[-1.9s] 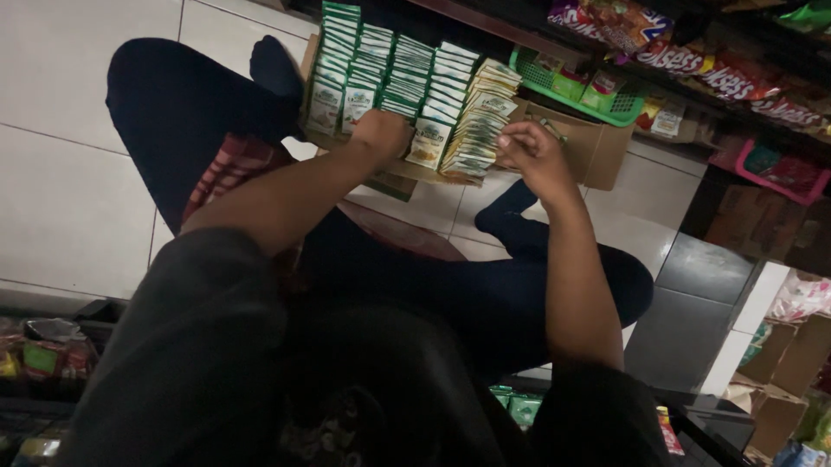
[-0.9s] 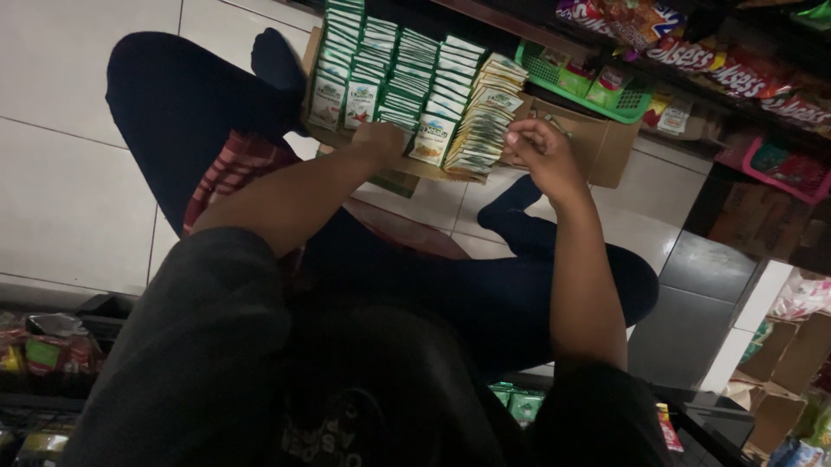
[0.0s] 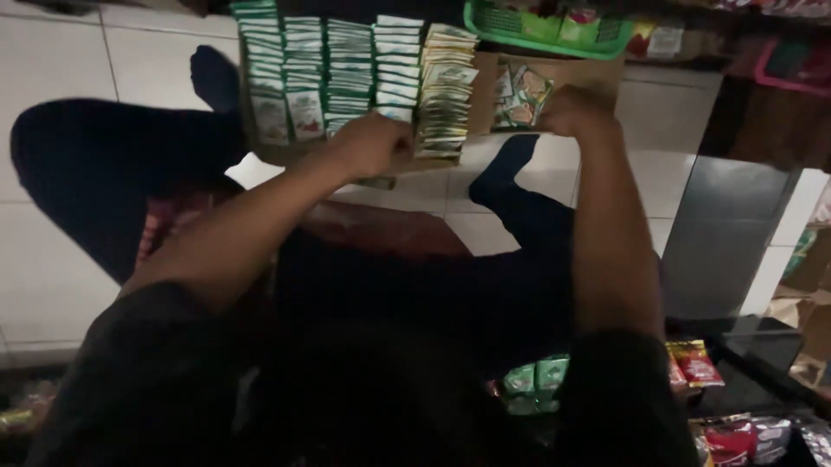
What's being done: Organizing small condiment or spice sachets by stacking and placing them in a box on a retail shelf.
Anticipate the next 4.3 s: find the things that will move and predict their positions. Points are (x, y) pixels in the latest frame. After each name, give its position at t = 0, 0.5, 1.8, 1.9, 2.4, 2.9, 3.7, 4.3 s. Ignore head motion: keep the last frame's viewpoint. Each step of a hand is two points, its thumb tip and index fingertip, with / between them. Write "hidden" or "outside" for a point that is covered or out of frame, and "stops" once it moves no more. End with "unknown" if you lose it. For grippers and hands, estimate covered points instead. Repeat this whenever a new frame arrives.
green-edged white sachet with orange spice picture: hidden hidden (524, 122) (497, 143) (518, 108) (375, 160) hidden hidden
green-edged white chili powder sachet: hidden hidden hidden hidden (426, 112) (381, 10) (389, 13) (358, 73)
left hand: (403, 153)/(406, 149) (427, 173)/(422, 167) (443, 135)/(438, 100) (454, 152)/(448, 106) (421, 122)/(420, 112) (369, 34)/(362, 17) (382, 48)/(368, 21) (334, 46)/(301, 10)
right hand: (540, 126)/(556, 127) (489, 89)/(490, 91) (540, 129)/(540, 120) (522, 147)/(519, 136) (529, 121)/(543, 113) (402, 154)/(397, 149) (385, 172)/(383, 165) (378, 78)/(380, 54)

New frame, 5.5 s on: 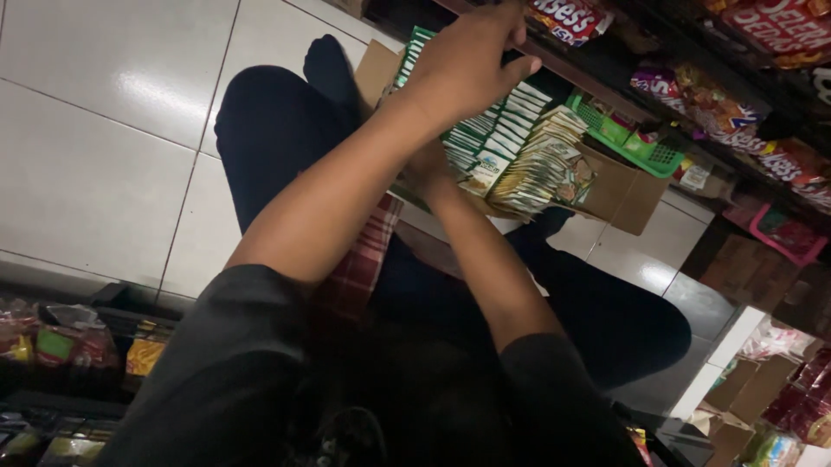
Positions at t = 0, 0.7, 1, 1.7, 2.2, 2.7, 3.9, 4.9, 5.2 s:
left hand: (532, 64)/(515, 31) (531, 66)/(511, 35) (532, 66)/(512, 39) (534, 67)/(511, 46) (530, 67)/(510, 45) (529, 69)/(509, 47) (529, 72)/(508, 51) (527, 95)/(512, 69) (520, 106)/(503, 85)
right hand: (385, 136)/(389, 111) (392, 130)/(397, 105) (392, 135)/(399, 107) (466, 199)/(454, 196) (434, 191)/(433, 181) (421, 176)/(425, 166) (421, 184)/(426, 170) (482, 152)/(485, 152) (638, 154)/(635, 158)

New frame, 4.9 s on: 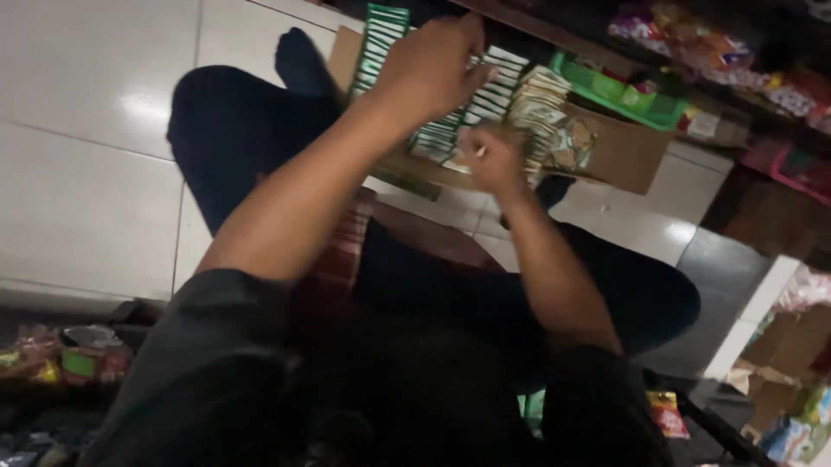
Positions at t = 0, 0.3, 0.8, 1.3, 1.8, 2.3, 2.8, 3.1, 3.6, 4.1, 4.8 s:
green-edged white garlic powder sachet: hidden hidden hidden hidden hidden hidden (579, 151) (563, 185) (566, 167) (574, 147) (557, 144)
green-edged white garlic powder sachet: hidden hidden hidden hidden hidden hidden hidden (578, 160) (554, 127) (523, 85) (524, 106)
left hand: (492, 71)/(473, 46) (488, 83)/(469, 64) (507, 87)/(483, 71) (513, 103)/(493, 90) (502, 105)/(481, 90) (504, 110)/(485, 89) (523, 144)/(513, 111) (538, 201)/(562, 155) (549, 214)/(541, 147) (521, 81)/(548, 82) (495, 120)/(516, 62)
right hand: (462, 136)/(466, 136) (629, 118)/(627, 123) (539, 161)/(543, 158) (529, 144)/(544, 143) (536, 147)/(540, 150) (540, 153)/(543, 154) (595, 153)/(605, 146) (594, 196)/(599, 191) (590, 164)/(602, 165) (608, 150)/(613, 141) (587, 154)/(598, 137)

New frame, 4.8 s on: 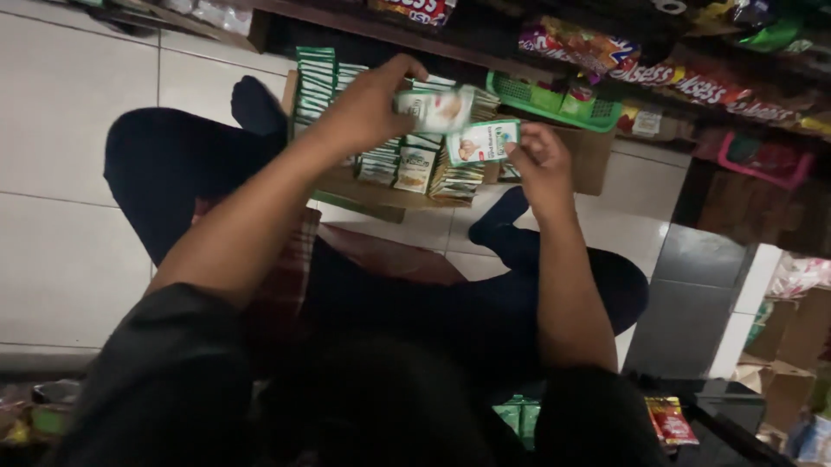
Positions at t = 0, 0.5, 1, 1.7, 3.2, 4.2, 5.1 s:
green-edged white garlic powder sachet: (483, 141) (378, 161) hidden hidden hidden hidden hidden
green-edged white garlic powder sachet: (435, 109) (425, 72) (412, 22) (423, 23) hidden hidden hidden
left hand: (413, 124)/(420, 72) (405, 26)/(405, 11) (410, 21)/(411, 4) (421, 22)/(420, 8) (397, 67)/(363, 47) (402, 70)/(374, 47) (403, 76)/(377, 47)
right hand: (510, 147)/(518, 131) (397, 150)/(389, 142) (328, 137)/(331, 117) (381, 105)/(387, 84) (360, 140)/(363, 122) (352, 163)/(353, 136) (367, 194)/(372, 176)

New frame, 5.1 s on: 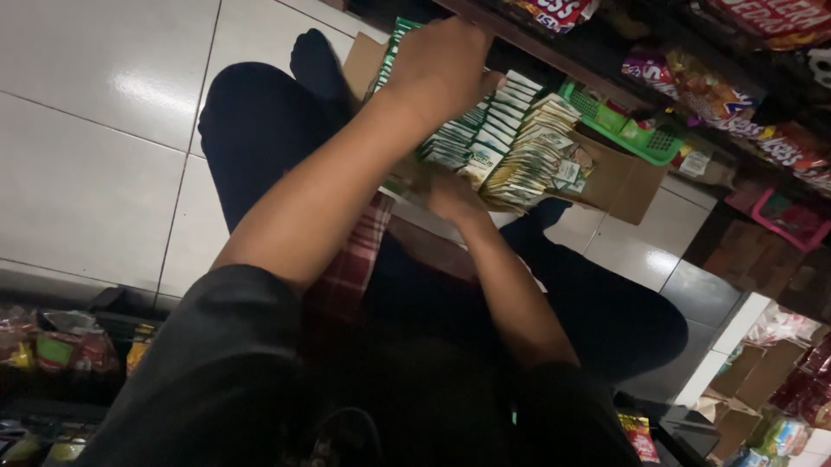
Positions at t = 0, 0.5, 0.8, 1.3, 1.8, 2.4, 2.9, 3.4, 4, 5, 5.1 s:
left hand: (497, 80)/(477, 44) (498, 83)/(478, 44) (499, 83)/(483, 42) (499, 82)/(483, 43) (502, 86)/(479, 50) (496, 88)/(480, 46) (496, 102)/(478, 68) (508, 128)/(498, 93) (479, 135)/(466, 100) (482, 126)/(468, 91) (487, 123)/(472, 89)
right hand: (411, 184)/(416, 166) (404, 139)/(411, 123) (397, 115)/(413, 79) (417, 90)/(442, 66) (398, 113)/(420, 81) (372, 137)/(389, 98) (453, 143)/(459, 143) (562, 186)/(562, 188) (522, 152)/(535, 155) (515, 151)/(524, 158) (501, 153)/(512, 161)

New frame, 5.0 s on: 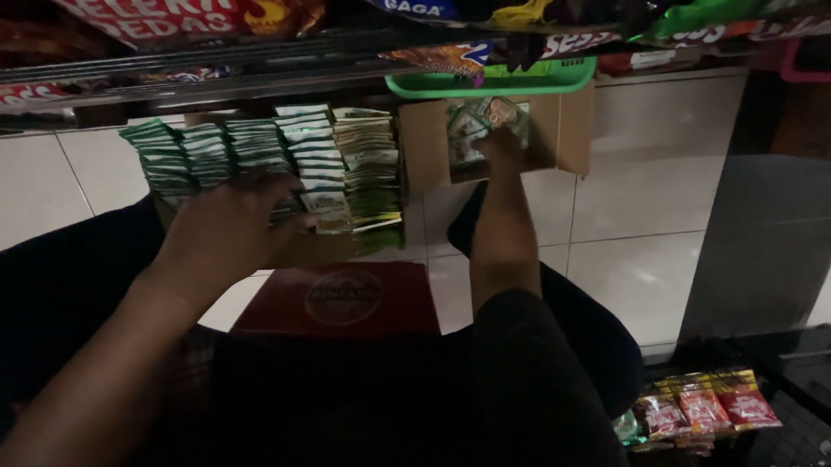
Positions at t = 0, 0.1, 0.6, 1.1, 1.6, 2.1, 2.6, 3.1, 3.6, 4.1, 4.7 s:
green-edged white chili powder sachet: hidden hidden hidden (507, 203) (408, 239) (345, 206) (284, 202) hidden hidden hidden hidden
green-edged white chili powder sachet: hidden hidden (475, 129) (471, 206) (362, 237) (228, 107) (167, 111) (141, 90) (148, 81) (139, 89) (146, 93)
left hand: (310, 223)/(291, 181) (310, 221)/(290, 182) (302, 227)/(294, 184) (349, 267)/(333, 197) (365, 260)/(388, 233) (225, 131)/(217, 97) (162, 123)/(144, 79) (159, 119)/(99, 75) (164, 115)/(120, 63) (153, 125)/(109, 70) (164, 128)/(113, 73)
right hand: (481, 135)/(497, 136) (468, 143)/(486, 144) (480, 124)/(496, 115) (498, 194)/(496, 150) (404, 236)/(427, 198) (361, 207)/(366, 186) (305, 226)/(294, 222) (259, 227)/(238, 193) (265, 180)/(260, 151) (236, 217)/(228, 181) (251, 218)/(244, 182)

